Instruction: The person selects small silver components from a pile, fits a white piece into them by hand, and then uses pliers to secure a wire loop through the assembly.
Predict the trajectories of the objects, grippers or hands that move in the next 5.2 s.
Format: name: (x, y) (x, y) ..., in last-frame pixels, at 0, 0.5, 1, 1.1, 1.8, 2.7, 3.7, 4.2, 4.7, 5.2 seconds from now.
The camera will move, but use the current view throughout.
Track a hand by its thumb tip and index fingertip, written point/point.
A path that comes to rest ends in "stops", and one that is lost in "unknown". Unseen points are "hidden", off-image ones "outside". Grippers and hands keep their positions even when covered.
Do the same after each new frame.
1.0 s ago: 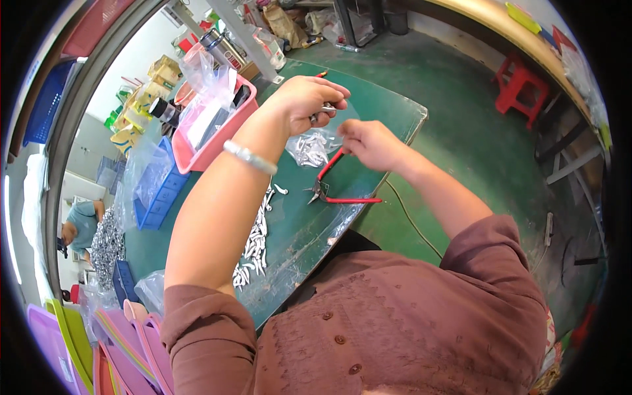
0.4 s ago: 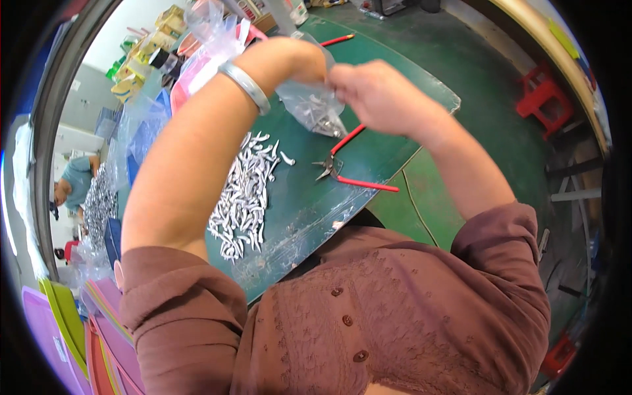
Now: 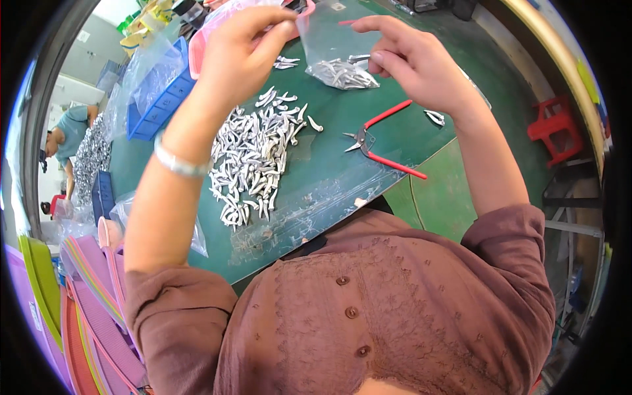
red-handled pliers: (378, 141) (378, 141) (378, 141) (378, 141) (378, 141) (378, 141) (443, 187) (466, 203) (480, 216) (499, 217)
small curved silver component: hidden (262, 168) (237, 177) (232, 177) (236, 180) (248, 189) (396, 168) (427, 180) (445, 198) (476, 203)
left hand: (288, 31)/(294, 22) (245, 182)/(253, 170) (231, 184)/(231, 175) (229, 184)/(228, 176) (236, 187)/(231, 181) (251, 192)/(250, 185) (390, 174)/(390, 165) (421, 183)/(424, 176) (441, 202)/(443, 196) (471, 206)/(474, 202)
right hand: (377, 61)/(360, 41) (274, 163)/(266, 160) (247, 173)/(242, 177) (244, 175)/(239, 180) (244, 177)/(239, 181) (374, 155)/(357, 107) (459, 208)/(456, 187) (479, 222)/(482, 208) (492, 227)/(493, 220) (498, 236)/(500, 222)

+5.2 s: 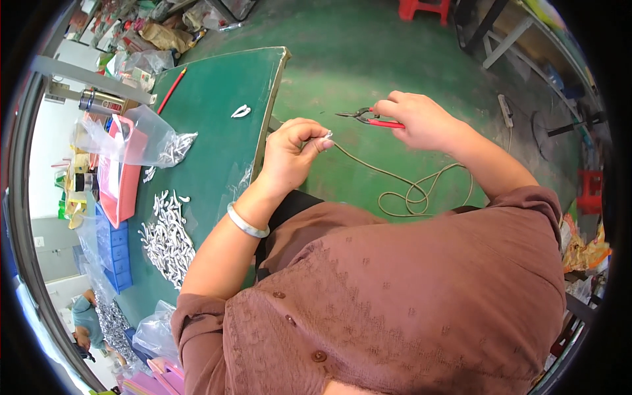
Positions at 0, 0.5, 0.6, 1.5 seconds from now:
red-handled pliers: (373, 118) (371, 132) (371, 132) (375, 116)

